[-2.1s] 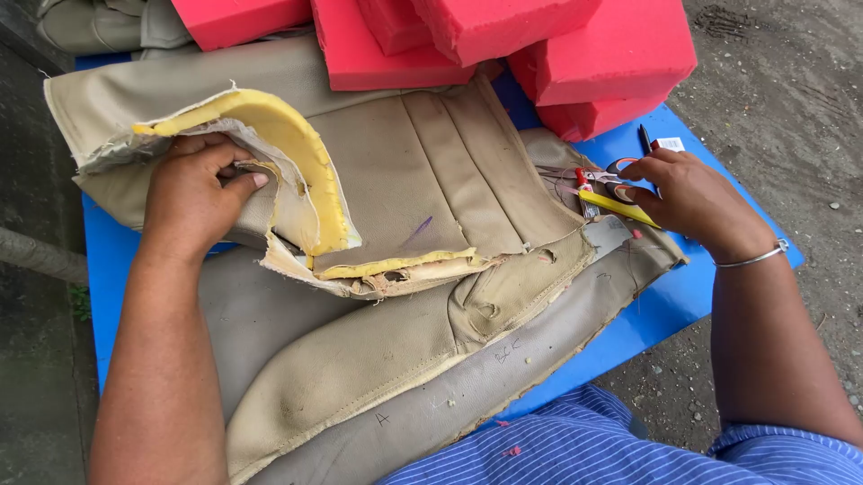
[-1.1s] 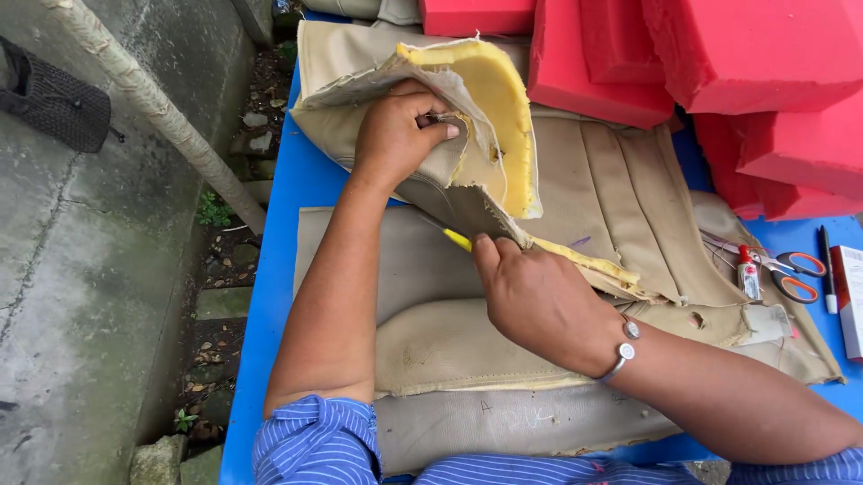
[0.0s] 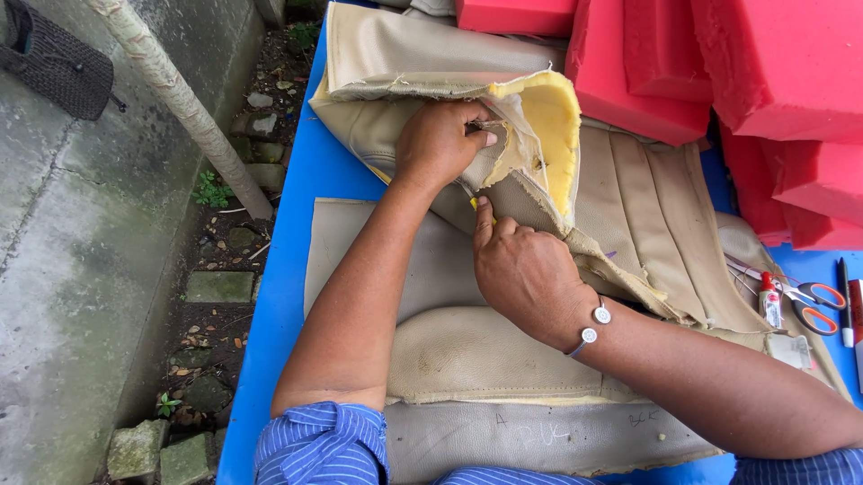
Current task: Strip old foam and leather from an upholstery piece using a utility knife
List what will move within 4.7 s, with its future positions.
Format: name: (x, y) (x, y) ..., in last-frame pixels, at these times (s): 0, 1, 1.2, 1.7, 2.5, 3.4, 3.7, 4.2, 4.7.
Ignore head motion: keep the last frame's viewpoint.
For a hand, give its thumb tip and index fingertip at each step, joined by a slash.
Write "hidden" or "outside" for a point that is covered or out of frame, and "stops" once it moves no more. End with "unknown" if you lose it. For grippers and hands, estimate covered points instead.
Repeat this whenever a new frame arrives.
beige leather seat cover with foam backing: (560, 189) (560, 185) (554, 172) (539, 166) (533, 175) (528, 189) stops
yellow utility knife: (476, 205) (488, 207) (501, 226) (497, 213) (455, 253) (448, 271) (448, 269) (448, 266) (446, 262)
left hand: (489, 138)/(492, 121) (490, 131)/(483, 117) (483, 141)/(480, 129) (444, 203)/(439, 193) (401, 289)/(403, 264) (419, 288)/(413, 290) (420, 290)/(411, 291) (420, 279)/(399, 300) (409, 303)/(409, 274)
right hand: (499, 252)/(487, 202) (504, 235)/(494, 203) (522, 252)/(499, 211) (508, 235)/(497, 210) (478, 260)/(467, 254) (486, 281)/(458, 273) (475, 286)/(450, 277) (486, 275)/(459, 266) (485, 276)/(462, 269)

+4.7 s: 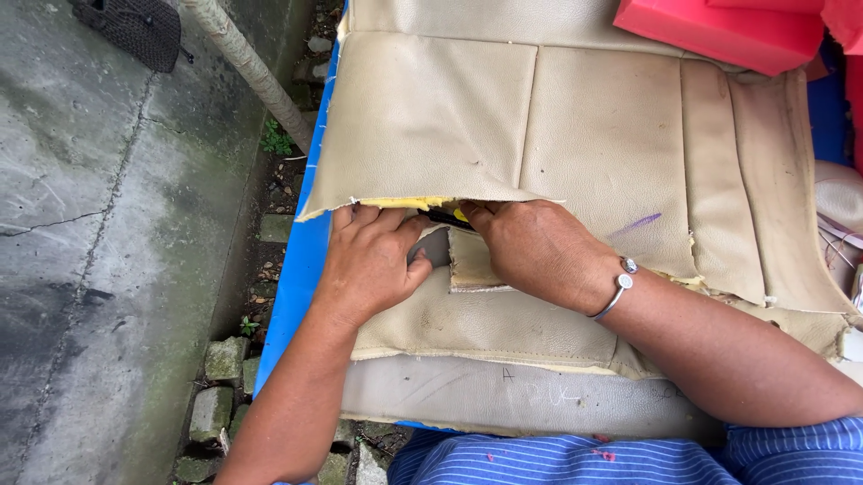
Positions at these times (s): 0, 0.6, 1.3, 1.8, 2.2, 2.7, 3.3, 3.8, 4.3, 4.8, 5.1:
beige leather seat cover with foam backing: (566, 135) (573, 116) (595, 175) (614, 106) (591, 108) (573, 118) (569, 121) (564, 123) (559, 123) (565, 116) (564, 128)
yellow utility knife: (460, 214) (444, 194) (551, 95) (466, 46) (429, 161) (397, 201) hidden hidden hidden (422, 193) (412, 223)
left hand: (425, 254)/(426, 225) (400, 219)/(406, 212) (477, 91)/(463, 7) (493, 144)/(451, 81) (367, 201)/(361, 149) (364, 201)/(356, 142) (377, 216)/(360, 156) (376, 214)/(357, 163) (379, 217)/(363, 181) (388, 220)/(373, 178) (390, 227)/(377, 178)
right hand: (500, 231)/(478, 221) (464, 207)/(447, 198) (572, 116)/(557, 133) (462, 47)/(444, 35) (452, 160)/(426, 159) (416, 197)/(420, 204) (430, 193)/(442, 200) (419, 201)/(435, 209) (443, 200)/(459, 215) (463, 192)/(437, 198) (440, 221)/(429, 223)

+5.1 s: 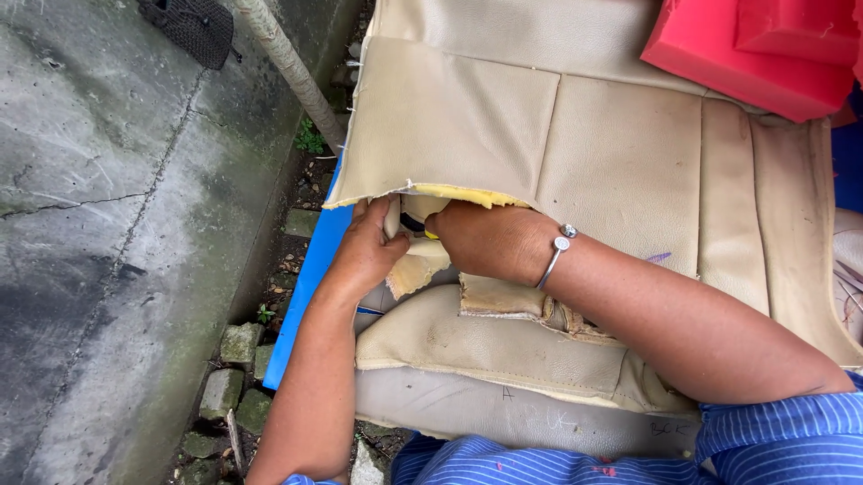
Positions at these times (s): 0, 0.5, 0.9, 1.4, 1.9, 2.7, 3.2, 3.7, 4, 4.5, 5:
yellow utility knife: (430, 233) hidden hidden hidden hidden hidden (444, 224) (443, 220) (439, 230) hidden hidden
left hand: (409, 235)/(401, 187) (407, 231)/(400, 212) (411, 236)/(403, 237) (405, 241)/(395, 242) (407, 239)/(398, 200) (402, 239)/(395, 244) (397, 236)/(383, 190) (401, 230)/(377, 186) (411, 229)/(391, 191) (413, 232)/(396, 197) (403, 230)/(387, 189)
right hand: (457, 234)/(446, 234) (473, 234)/(486, 248) (449, 246)/(454, 256) (460, 241)/(467, 251) (483, 237)/(496, 249) (463, 240)/(465, 253) (487, 243)/(467, 245) (491, 239)/(465, 239) (479, 246)/(462, 247) (471, 247)/(464, 250) (472, 268)/(460, 264)

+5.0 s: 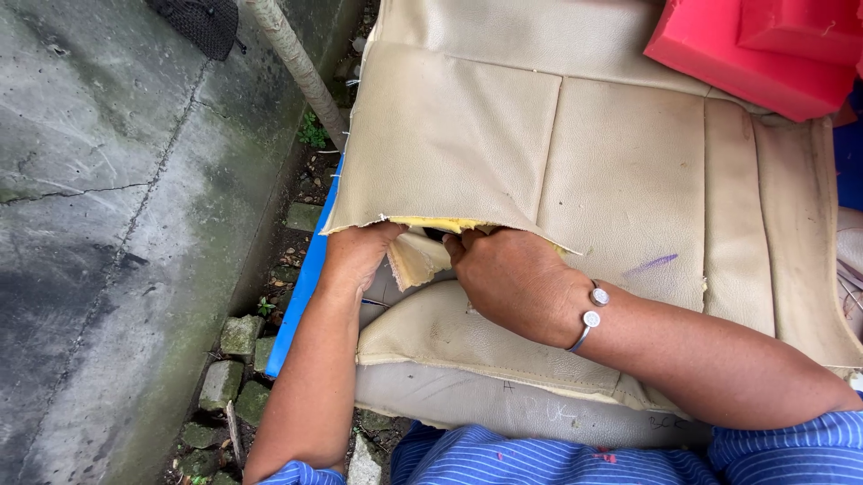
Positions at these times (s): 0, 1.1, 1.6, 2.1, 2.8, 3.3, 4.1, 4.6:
beige leather seat cover with foam backing: (580, 155) (591, 151) (600, 154) (596, 146) (598, 143) (595, 157) (600, 154) (598, 160)
yellow utility knife: hidden hidden (467, 207) (489, 242) (482, 235) (473, 250) (474, 244) (453, 255)
left hand: (408, 224)/(392, 182) (379, 212)/(358, 198) (440, 252)/(438, 244) (429, 252)/(421, 248) (425, 262)/(417, 253) (447, 255)/(431, 257) (438, 260)/(423, 258) (424, 272)/(415, 268)
right hand: (477, 261)/(465, 257) (510, 221)/(501, 229) (501, 220)/(489, 224) (530, 229)/(497, 247) (516, 214)/(511, 235) (505, 231)/(499, 251) (495, 225)/(499, 239) (471, 240)/(477, 252)

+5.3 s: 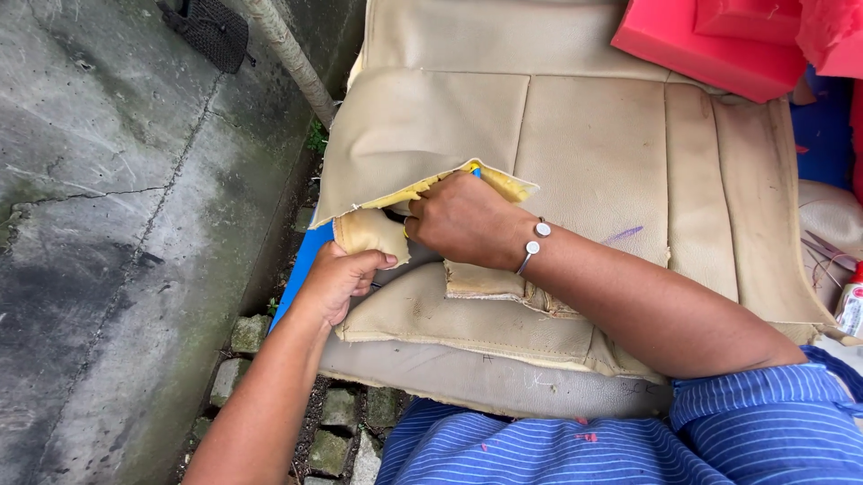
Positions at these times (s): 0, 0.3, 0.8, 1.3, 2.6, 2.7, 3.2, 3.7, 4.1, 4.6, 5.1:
beige leather seat cover with foam backing: (560, 141) (554, 136) (547, 147) (549, 146) (553, 151) (555, 148) (544, 151) (557, 158) (560, 175) (558, 174) (555, 133)
yellow utility knife: (410, 230) (413, 223) (396, 231) (387, 228) (383, 205) (388, 203) (518, 237) (601, 280) (637, 289) (564, 265) (502, 203)
left hand: (392, 263)/(380, 256) (379, 274)/(366, 267) (364, 284)/(352, 275) (362, 282)/(350, 273) (334, 289)/(328, 279) (332, 284)/(327, 275) (332, 265)/(279, 233) (342, 232)/(314, 179) (272, 231)/(288, 183) (413, 284)/(413, 208) (376, 134)/(391, 115)
right hand: (432, 217)/(435, 231) (436, 208)/(442, 220) (421, 210)/(425, 222) (408, 213)/(406, 219) (407, 190)/(412, 202) (414, 187)/(417, 198) (498, 272)/(492, 254) (614, 292)/(598, 268) (618, 311)/(600, 276) (560, 286)/(565, 271) (510, 222)/(500, 176)

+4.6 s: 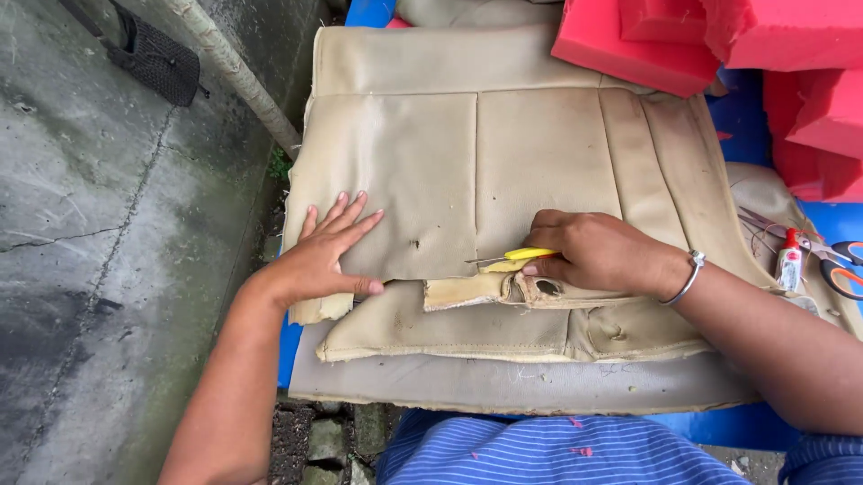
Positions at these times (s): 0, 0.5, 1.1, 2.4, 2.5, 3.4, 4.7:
beige leather seat cover with foam backing: (512, 168) (504, 128) (480, 169) (533, 188) (539, 183) (478, 180) (486, 162)
yellow utility knife: (529, 253) (463, 199) (486, 97) (747, 51) (772, 35) (492, 100) (365, 220)
red foam block: (786, 31) (786, 31) (786, 31) outside outside (597, 21) (597, 21)
left hand: (386, 289)/(379, 215) (335, 143)/(348, 124) (336, 240)/(309, 206) (555, 120)/(530, 98) (552, 121)/(528, 98) (349, 205)/(278, 139) (316, 221)/(300, 212)
right hand: (527, 273)/(531, 260) (473, 216)/(459, 173) (471, 130)/(482, 122) (782, 56)/outside (826, 9)/outside (477, 134)/(477, 70) (370, 221)/(379, 210)

